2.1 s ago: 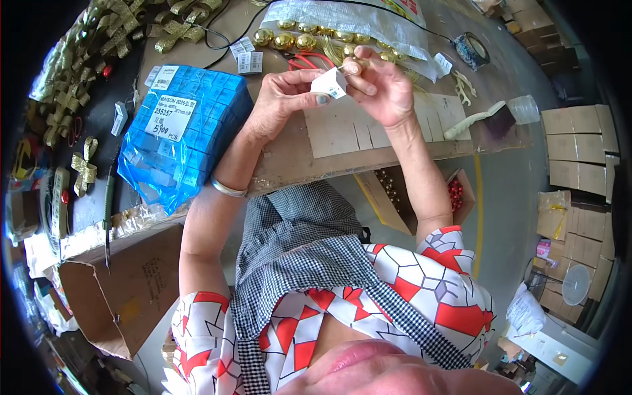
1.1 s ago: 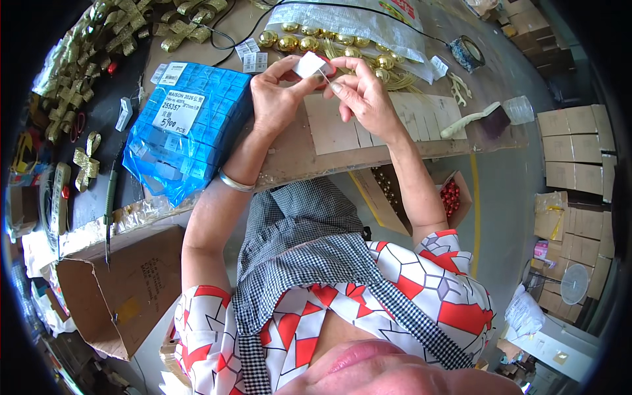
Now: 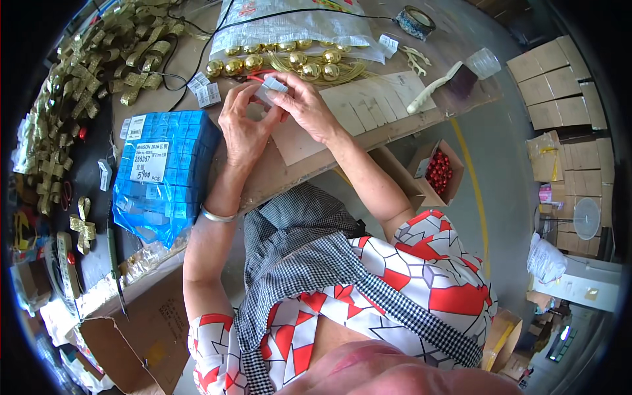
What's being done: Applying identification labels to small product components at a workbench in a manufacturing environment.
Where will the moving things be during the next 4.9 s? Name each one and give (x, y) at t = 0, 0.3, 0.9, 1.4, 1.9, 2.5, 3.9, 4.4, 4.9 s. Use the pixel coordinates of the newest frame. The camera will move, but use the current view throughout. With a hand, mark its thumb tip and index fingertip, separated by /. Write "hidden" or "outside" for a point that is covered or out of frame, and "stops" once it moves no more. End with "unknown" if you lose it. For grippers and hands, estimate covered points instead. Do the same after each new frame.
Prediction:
banded stack of white labels: (272, 90) (265, 98) (412, 58) (402, 52) (403, 56) hidden (400, 53) stops
left hand: (276, 105)/(261, 85) (277, 109)/(261, 85) (290, 119)/(279, 84) (286, 120)/(280, 92) (287, 119)/(282, 93) (290, 122)/(285, 101) (287, 150)/(275, 129) (150, 220)/(143, 212) (163, 202)/(150, 196)
right hand: (270, 93)/(267, 78) (263, 101)/(260, 84) (409, 50)/(411, 52) (405, 53)/(405, 49) (403, 62)/(402, 48) (383, 48)/(390, 37) (205, 189)/(198, 185) (250, 127)/(250, 124) (250, 128)/(250, 125)

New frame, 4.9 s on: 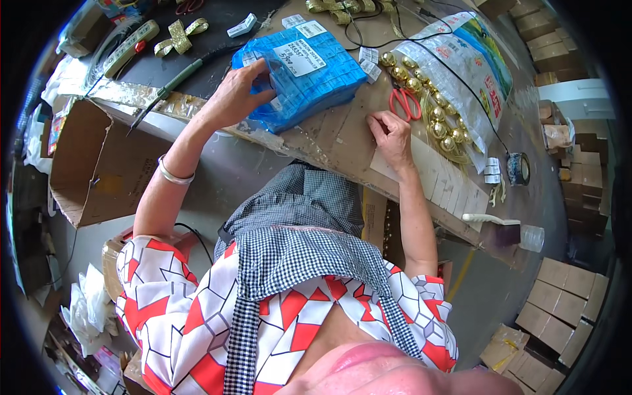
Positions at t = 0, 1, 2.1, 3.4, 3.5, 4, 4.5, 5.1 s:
stack of white labels: hidden (268, 95) (270, 102) (429, 102) (428, 106) (423, 113) (429, 116) (431, 112)
left hand: (274, 92)/(270, 77) (266, 98)/(267, 81) (271, 117)/(278, 97) (427, 96)/(423, 94) (427, 107)/(425, 99) (418, 129)/(428, 101) (423, 126)/(432, 102) (426, 124)/(434, 105)
right hand: (372, 120)/(373, 118) (372, 119)/(374, 118) (372, 119)/(373, 118) (447, 100)/(433, 94) (439, 105)/(434, 100) (435, 111)/(428, 108) (443, 112)/(431, 107) (440, 118)/(432, 103)

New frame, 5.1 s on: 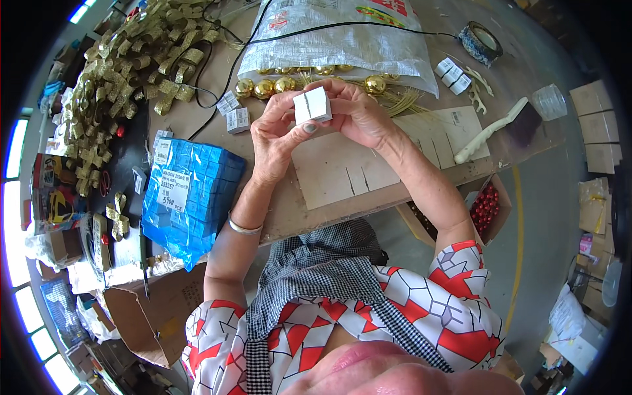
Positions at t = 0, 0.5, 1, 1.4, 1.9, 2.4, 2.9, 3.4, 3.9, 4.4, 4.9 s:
stack of white labels: (312, 106) (313, 107) (314, 107) (308, 108) (288, 93) (301, 107) (304, 106) (307, 109) (288, 169) (274, 178) (276, 176)
small rubber band: (308, 105) (306, 105) (308, 106) (300, 105) hidden hidden hidden hidden hidden hidden (308, 143)
left hand: (316, 125)/(308, 95) (313, 123)/(308, 96) (314, 124)/(310, 96) (299, 122)/(303, 94) (272, 103)/(284, 90) (299, 110)/(304, 101) (300, 106)/(307, 110) (310, 113)/(315, 123) (299, 185)/(283, 173) (281, 189)/(263, 183) (284, 186)/(263, 169)
right hand: (326, 101)/(309, 90) (328, 102)/(308, 91) (324, 103)/(310, 91) (331, 102)/(320, 87) (356, 78)/(348, 70) (316, 119)/(315, 94) (314, 117)/(311, 93) (320, 110)/(312, 96) (310, 111)/(300, 96) (290, 240)/(282, 235) outside

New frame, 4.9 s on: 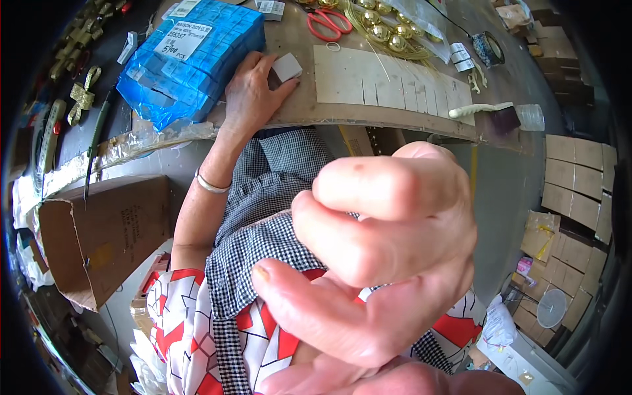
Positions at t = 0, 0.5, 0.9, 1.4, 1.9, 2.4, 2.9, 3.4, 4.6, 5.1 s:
stack of white labels: (286, 67) (287, 66) (290, 69) (294, 58) (291, 60) (293, 60) (299, 49) (282, 57) (283, 56) (296, 33)
left hand: (291, 80)/(276, 57) (282, 82)/(272, 59) (282, 82)/(280, 55) (282, 83)/(279, 59) (282, 83)/(279, 70) (284, 85)/(280, 70) (279, 79)/(274, 63) (280, 82)/(276, 65) (282, 82)/(280, 65) (280, 80)/(273, 62)
right hand: (319, 352)/(328, 298) (322, 92)/(312, 82) (290, 67)/(288, 60) (293, 69)/(289, 63) (295, 63)/(291, 52) (300, 63)/(286, 52) (300, 55)/(292, 41) (290, 57)/(285, 50) (289, 54)/(283, 45) (304, 38)/(298, 27)

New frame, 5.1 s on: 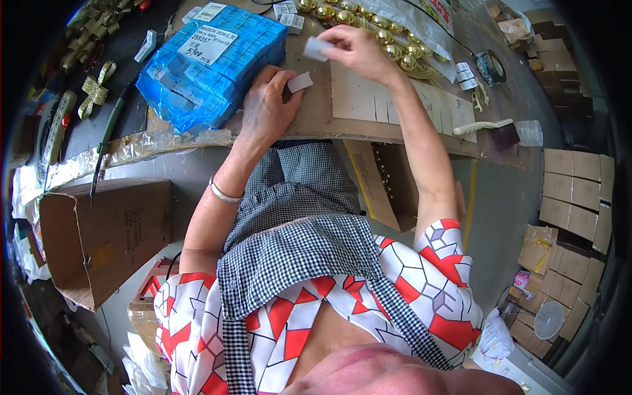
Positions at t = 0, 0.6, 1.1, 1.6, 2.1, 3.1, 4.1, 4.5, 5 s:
stack of white labels: (318, 48) (366, 82) (363, 98) (368, 97) (354, 88) (371, 85) (371, 87) (359, 99) (369, 92)
left hand: (300, 92)/(295, 74) (307, 96)/(294, 66) (351, 109)/(355, 86) (362, 108)/(366, 91) (351, 104)/(358, 74) (359, 92)/(362, 82) (365, 97)/(362, 84) (348, 101)/(356, 88) (364, 96)/(366, 88)
right hand: (325, 54)/(320, 43) (370, 87)/(370, 76) (364, 105)/(364, 90) (373, 81)/(369, 90) (357, 78)/(363, 80) (374, 95)/(374, 81) (379, 90)/(369, 85) (365, 105)/(365, 91) (368, 98)/(372, 86)

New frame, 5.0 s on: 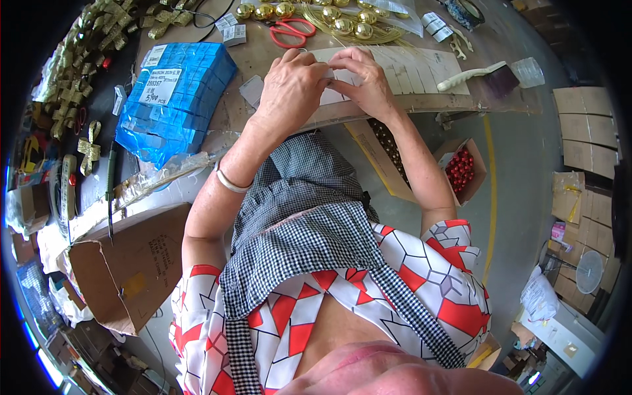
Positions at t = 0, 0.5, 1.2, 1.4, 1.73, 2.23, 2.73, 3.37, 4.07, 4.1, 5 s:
stack of white labels: (330, 75) (332, 78) (337, 93) (323, 97) (311, 103) (314, 137) (333, 156) (330, 158) (333, 158) (334, 159) (320, 164)
left hand: (324, 81)/(324, 72) (326, 82)/(325, 78) (329, 110)/(329, 108) (323, 104)/(326, 109) (314, 100)/(313, 117) (316, 136)/(318, 147) (332, 155)/(335, 163) (331, 157)/(334, 168) (331, 158)/(340, 170) (334, 160)/(342, 171) (326, 163)/(336, 172)
right hand: (332, 81)/(332, 68) (334, 87)/(332, 79) (339, 90)/(343, 104) (331, 91)/(337, 106) (302, 78)/(320, 99) (301, 116)/(319, 134) (314, 133)/(338, 150) (309, 129)/(331, 159) (315, 128)/(331, 162) (315, 132)/(332, 161) (303, 142)/(323, 158)

